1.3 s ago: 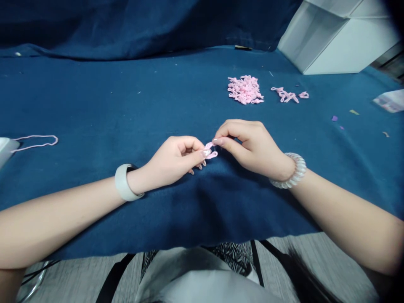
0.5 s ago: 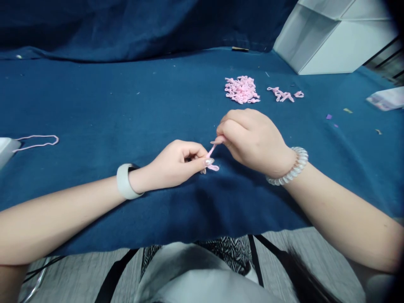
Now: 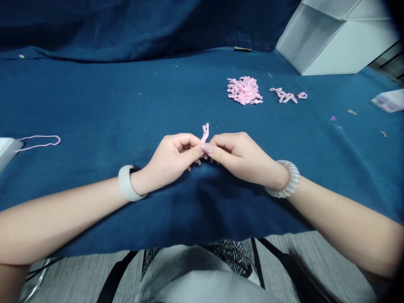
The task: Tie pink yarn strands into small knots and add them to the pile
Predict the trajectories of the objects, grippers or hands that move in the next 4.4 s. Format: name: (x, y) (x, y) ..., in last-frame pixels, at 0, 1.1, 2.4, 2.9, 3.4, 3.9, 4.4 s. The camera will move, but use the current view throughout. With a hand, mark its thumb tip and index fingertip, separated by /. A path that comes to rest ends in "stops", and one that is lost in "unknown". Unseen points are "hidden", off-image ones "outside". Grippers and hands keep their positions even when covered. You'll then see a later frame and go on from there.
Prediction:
pink yarn strand: (205, 137) (196, 135) (198, 135) (200, 141) (210, 135) (211, 136) (211, 139)
left hand: (211, 150)/(204, 156) (203, 127)/(193, 132) (187, 116)/(192, 129) (187, 120)/(202, 124) (202, 138)/(205, 133) (201, 139)/(197, 134) (200, 141)/(194, 137)
right hand: (202, 149)/(214, 161) (206, 140)/(214, 157) (205, 146)/(214, 160) (210, 135)/(218, 153) (219, 126)/(225, 144) (220, 123)/(228, 143) (220, 129)/(228, 147)

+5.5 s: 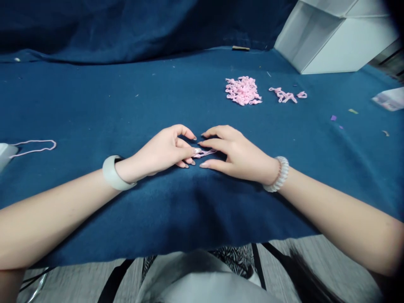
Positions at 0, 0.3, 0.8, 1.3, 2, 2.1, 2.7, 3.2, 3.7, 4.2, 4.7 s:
pink yarn strand: (203, 153) (198, 155) (198, 155) (205, 151) (206, 153) (206, 154) (203, 146) (208, 144) (210, 143) (201, 155) (196, 155)
left hand: (201, 152)/(194, 140) (204, 151)/(195, 141) (201, 151)/(195, 142) (199, 150)/(193, 141) (198, 149)/(196, 142) (199, 150)/(197, 143) (197, 142)/(192, 135) (199, 145)/(193, 136) (200, 146)/(194, 137) (194, 152)/(201, 129) (197, 150)/(202, 127)
right hand: (203, 164)/(200, 146) (196, 160)/(195, 153) (198, 157)/(202, 163) (213, 152)/(225, 165) (215, 153)/(220, 165) (215, 153)/(220, 164) (217, 153)/(223, 163) (229, 141)/(222, 146) (229, 142)/(222, 146) (221, 148)/(208, 141) (187, 159)/(192, 163)

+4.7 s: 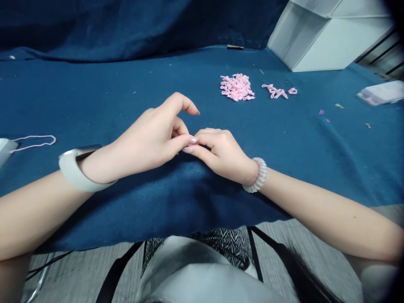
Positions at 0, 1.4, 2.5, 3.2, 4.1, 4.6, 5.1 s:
pink yarn strand: (192, 146) (201, 146) (197, 137) (204, 141) (206, 134) (214, 145) (223, 136)
left hand: (193, 140)/(197, 119) (201, 123)/(203, 131) (192, 122)/(198, 122) (198, 140)/(198, 142) (199, 138)/(198, 140) (206, 165)/(204, 167) (210, 141)/(214, 122)
right hand: (184, 149)/(189, 154) (192, 135)/(192, 149) (196, 142)/(198, 156) (205, 144)/(204, 149) (214, 135)/(216, 142) (227, 124)/(235, 137) (238, 109)/(245, 128)

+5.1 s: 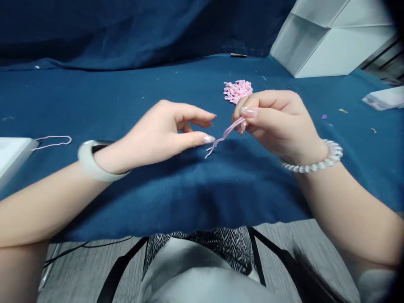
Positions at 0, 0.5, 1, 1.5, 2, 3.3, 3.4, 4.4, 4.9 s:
pink yarn strand: (224, 136) (222, 130) (204, 111) (197, 122) (201, 140) (201, 136) (202, 137) (204, 140) (206, 141)
left hand: (212, 142)/(216, 124) (219, 155)/(223, 154) (192, 90)/(199, 104) (182, 85)/(193, 106) (196, 100)/(193, 124) (189, 104)/(190, 122) (190, 105)/(191, 123) (197, 107)/(192, 128) (199, 111)/(199, 133)
right hand: (238, 112)/(244, 129) (233, 103)/(235, 122) (214, 121)/(217, 133) (206, 139)/(210, 152) (205, 136)/(211, 145) (209, 125)/(208, 148) (207, 128)/(209, 150) (207, 126)/(211, 147) (209, 130)/(223, 140)

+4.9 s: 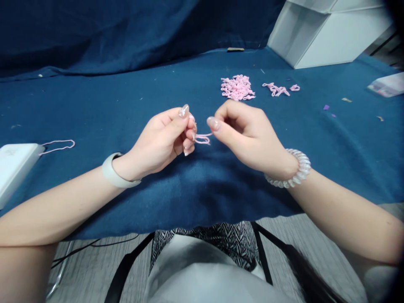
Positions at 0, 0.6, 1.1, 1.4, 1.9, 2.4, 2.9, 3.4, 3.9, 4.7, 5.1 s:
pink yarn strand: (200, 138) (200, 132) (199, 130) (201, 139) (198, 145) (197, 150) (196, 148) (193, 135) stops
left hand: (192, 109)/(193, 130) (182, 97)/(185, 120) (180, 92)/(181, 122) (192, 105)/(187, 130) (199, 117)/(196, 138) (195, 116)/(194, 133) (200, 115)/(195, 137) (183, 106)/(185, 122) (185, 104)/(189, 122) (182, 101)/(186, 121) (180, 99)/(186, 121)
right hand: (201, 127)/(218, 137) (201, 132)/(213, 147) (202, 134)/(215, 147) (203, 130)/(217, 145) (189, 155)/(194, 155) (192, 149)/(200, 162) (200, 145)/(203, 147) (193, 160)/(204, 145) (200, 145)/(204, 149) (204, 147)/(207, 152) (205, 148)/(208, 153)

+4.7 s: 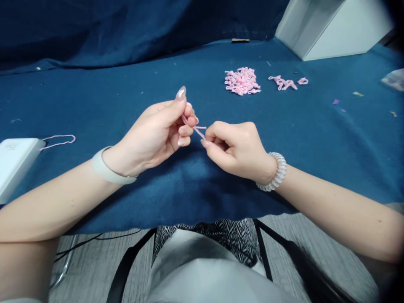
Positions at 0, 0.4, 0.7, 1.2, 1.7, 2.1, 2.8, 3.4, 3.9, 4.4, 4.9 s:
pink yarn strand: (195, 129) (195, 128) (194, 128) (201, 130) (197, 133) (195, 125) (198, 132) (199, 135) (197, 138) (202, 143) (199, 138)
left hand: (185, 93)/(190, 115) (184, 91)/(190, 115) (182, 89)/(189, 114) (204, 94)/(197, 120) (199, 92)/(197, 118) (195, 103)/(199, 115) (204, 127)/(205, 121) (202, 120)/(202, 137) (201, 123)/(196, 133) stops
right hand: (208, 143)/(211, 148) (209, 143)/(211, 148) (208, 143)/(211, 148) (198, 141)/(199, 126) (193, 135)/(198, 155) (197, 141)/(206, 161) (201, 148)/(208, 159) (199, 147)/(212, 167) (202, 151)/(213, 165) (226, 114)/(228, 131) (201, 144)/(206, 160)

